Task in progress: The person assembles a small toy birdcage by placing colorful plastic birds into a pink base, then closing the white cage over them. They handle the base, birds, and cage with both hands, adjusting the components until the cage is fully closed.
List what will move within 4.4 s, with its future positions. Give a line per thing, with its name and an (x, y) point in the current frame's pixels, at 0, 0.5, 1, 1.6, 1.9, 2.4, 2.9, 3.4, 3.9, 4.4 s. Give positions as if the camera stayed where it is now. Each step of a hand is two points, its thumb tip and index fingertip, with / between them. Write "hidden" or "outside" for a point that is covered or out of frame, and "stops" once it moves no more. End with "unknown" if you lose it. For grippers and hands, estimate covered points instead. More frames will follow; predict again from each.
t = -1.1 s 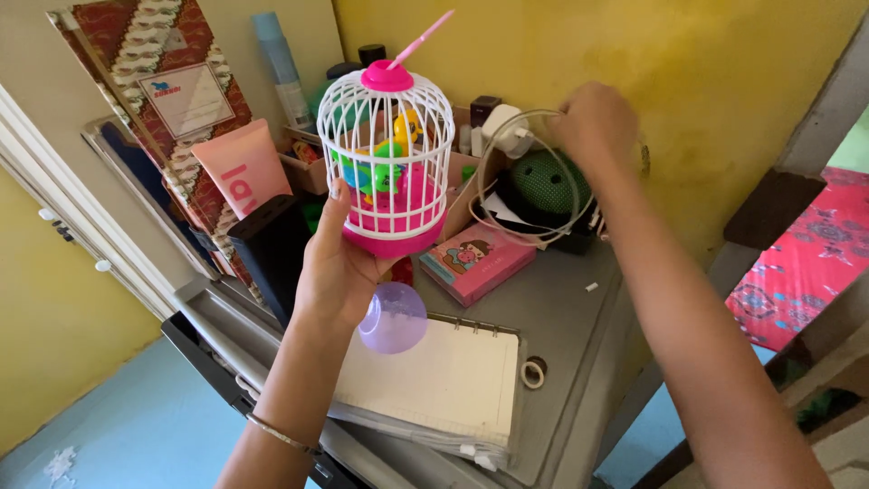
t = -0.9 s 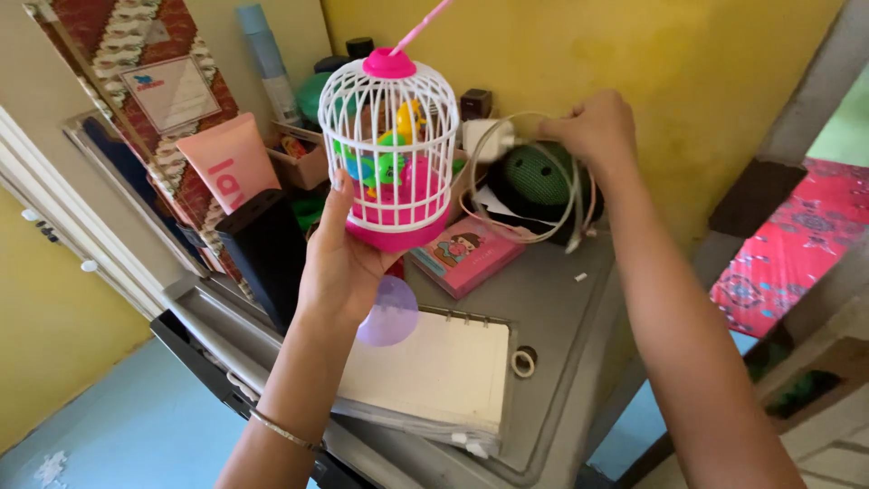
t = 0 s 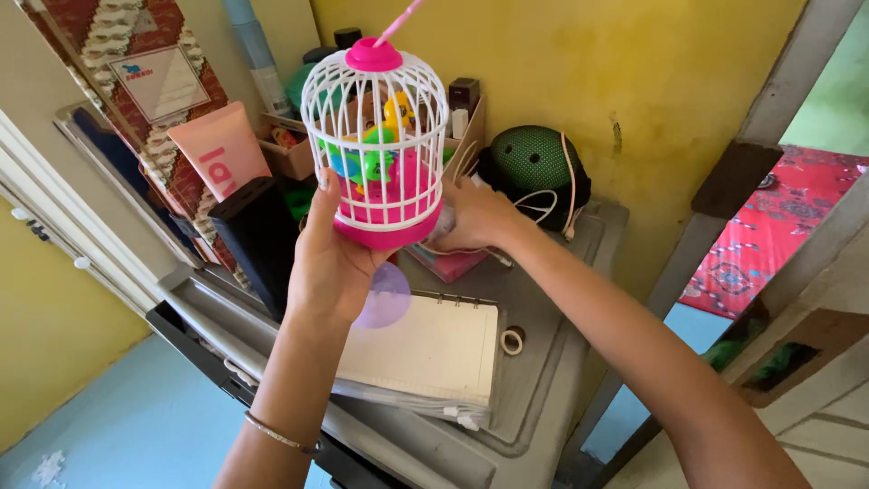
white and pink toy birdcage with plastic birds: (376, 147) (356, 139) (380, 141) (369, 141) (353, 145) (310, 145) (213, 150) (98, 189) (274, 142) (331, 116)
white charger with coiled cable: (443, 221) (471, 141) (485, 121) (486, 145) (493, 148) stops
flat pink cartoon box: (455, 262) (455, 262) (455, 262) (455, 262) (455, 262) (460, 250) (391, 181) (367, 162) (427, 126) (432, 128)
left hand: (322, 178)/(361, 164) (305, 170)/(345, 152) (329, 168)/(360, 153) (316, 169)/(356, 157) (299, 180)/(340, 166) (254, 187)/(293, 159) (137, 198)/(202, 150) (10, 256)/(124, 204) (209, 191)/(261, 154) (267, 159)/(319, 141)
right hand: (433, 249)/(433, 179) (461, 169)/(468, 128) (491, 138)/(492, 107) (488, 151)/(482, 131) (493, 276)/(427, 235) (467, 279)/(411, 229) (381, 174)/(402, 110) (350, 133)/(403, 107) (429, 90)/(467, 99) (439, 99)/(433, 81)

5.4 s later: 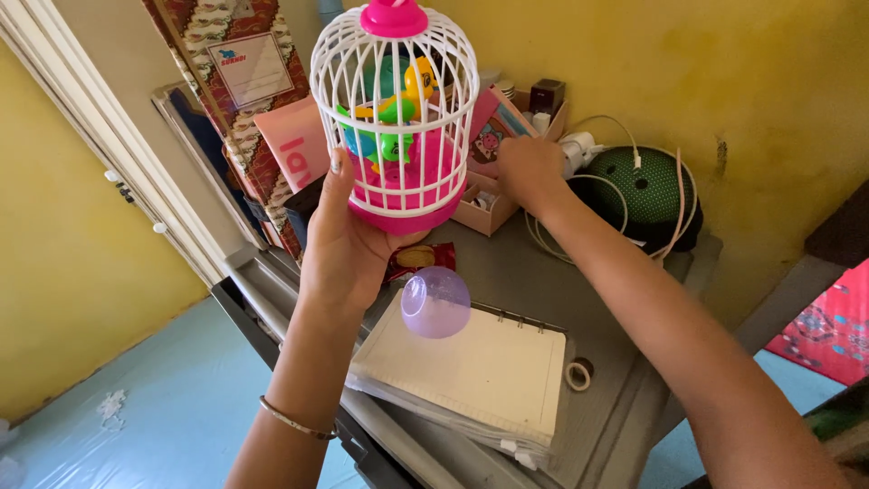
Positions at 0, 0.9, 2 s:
white and pink toy birdcage with plastic birds: (396, 120) (277, 122) (224, 146)
left hand: (334, 154)/(385, 139) (203, 169)/(274, 135) (153, 198)/(233, 158)
right hand: (506, 171)/(513, 166) (392, 197)/(376, 181) (406, 217)/(401, 215)

